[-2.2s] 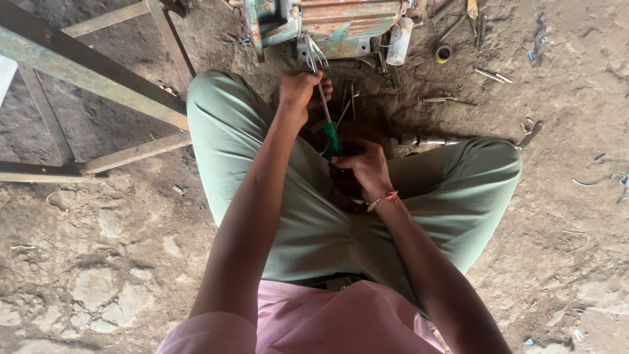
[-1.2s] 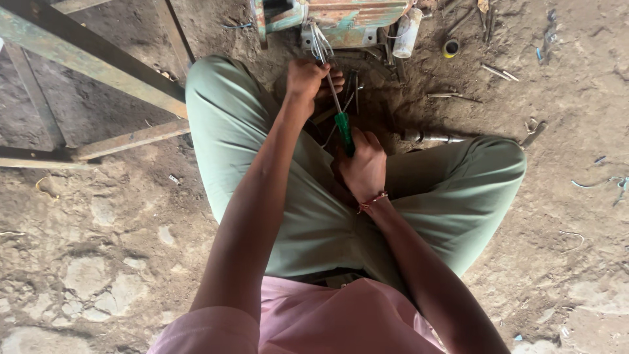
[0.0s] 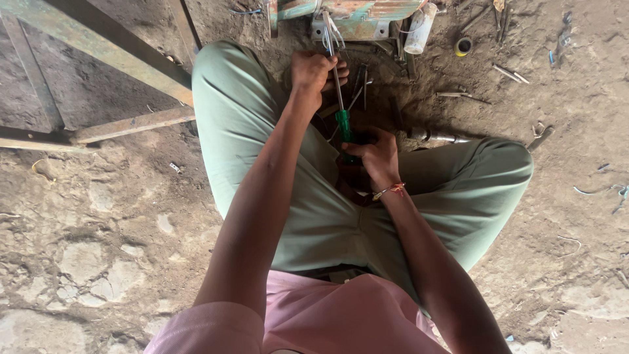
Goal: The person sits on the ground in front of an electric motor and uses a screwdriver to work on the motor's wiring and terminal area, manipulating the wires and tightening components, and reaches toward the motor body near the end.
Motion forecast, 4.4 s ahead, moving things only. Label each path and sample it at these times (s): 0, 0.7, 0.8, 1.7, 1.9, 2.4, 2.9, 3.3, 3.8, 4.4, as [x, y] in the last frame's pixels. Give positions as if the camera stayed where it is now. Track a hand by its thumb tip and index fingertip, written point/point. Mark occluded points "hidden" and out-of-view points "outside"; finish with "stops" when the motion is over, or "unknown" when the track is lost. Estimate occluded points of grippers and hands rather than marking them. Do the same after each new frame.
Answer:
left hand: [333, 58]/[339, 61] [333, 55]/[338, 57] [335, 53]/[339, 56] [336, 48]/[341, 53] [337, 50]/[341, 55] [335, 55]/[343, 64] [343, 60]/[344, 65] [349, 66]/[343, 69] [339, 61]/[340, 65] [333, 63]/[329, 58]
right hand: [345, 146]/[350, 134] [340, 147]/[359, 130] [342, 147]/[355, 132] [344, 144]/[344, 139] [351, 137]/[345, 131] [346, 147]/[344, 137] [343, 143]/[346, 138] [339, 146]/[343, 138] [347, 150]/[343, 133] [340, 157]/[334, 143]

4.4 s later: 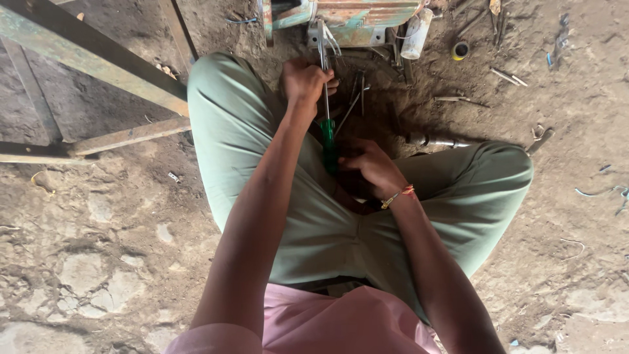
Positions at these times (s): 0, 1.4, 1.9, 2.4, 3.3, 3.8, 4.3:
green-handled screwdriver: [328, 121] [330, 120] [334, 120] [336, 118] [331, 121] [366, 135] hidden
left hand: [330, 69]/[326, 65] [321, 68]/[329, 65] [319, 66]/[321, 55] [336, 54]/[335, 54] [321, 16]/[313, 13] [321, 25]/[321, 22] [372, 105]/[370, 99]
right hand: [339, 163]/[333, 150] [339, 161]/[332, 145] [337, 158]/[343, 142] [337, 162]/[339, 148] [332, 163]/[342, 150] [377, 171]/[384, 153] [381, 123]/[388, 106]

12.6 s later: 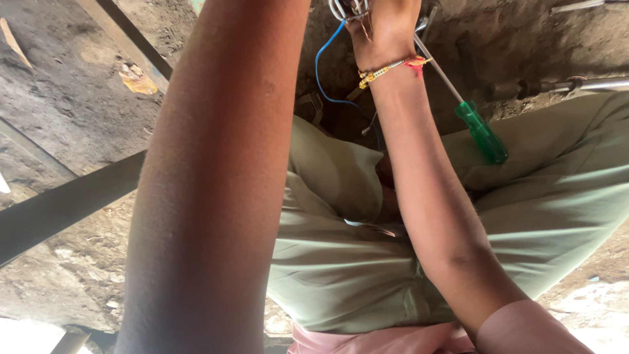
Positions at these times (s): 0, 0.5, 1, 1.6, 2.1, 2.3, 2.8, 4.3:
green-handled screwdriver: [464, 106] [464, 106] [461, 129] [404, 129] [402, 117] [404, 117] [402, 111] [397, 113]

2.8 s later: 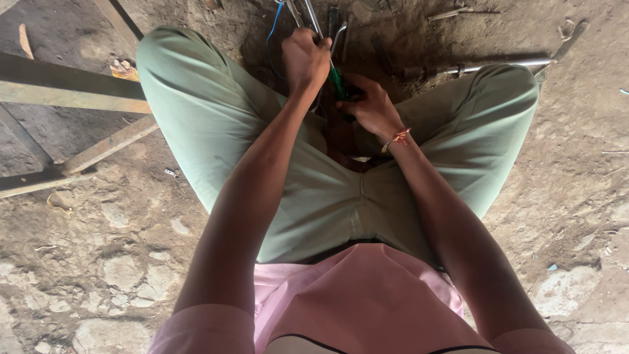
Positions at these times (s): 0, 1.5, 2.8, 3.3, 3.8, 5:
green-handled screwdriver: [332, 69] [329, 72] [335, 65] [332, 68] [326, 71] [316, 70]
left hand: [329, 37]/[322, 52] [327, 27]/[319, 43] [331, 22]/[325, 36] [326, 17]/[318, 16] [326, 20]/[326, 16] [319, 25]/[319, 34]
right hand: [335, 104]/[340, 74] [336, 114]/[345, 85] [342, 64]/[346, 85] [341, 66]/[339, 86] [340, 59]/[333, 92] [327, 71]/[319, 99]

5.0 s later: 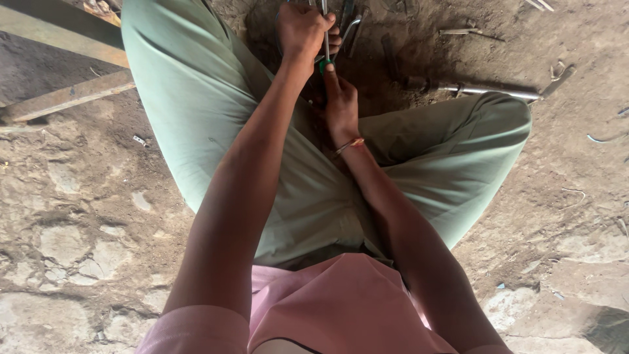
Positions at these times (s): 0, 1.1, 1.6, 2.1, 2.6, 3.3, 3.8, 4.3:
right hand: [332, 62]/[318, 90] [320, 60]/[323, 86] [322, 74]/[337, 82] [325, 68]/[329, 87] [328, 65]/[322, 91] [339, 65]/[330, 89] [350, 67]/[330, 85] [335, 78]/[338, 91]

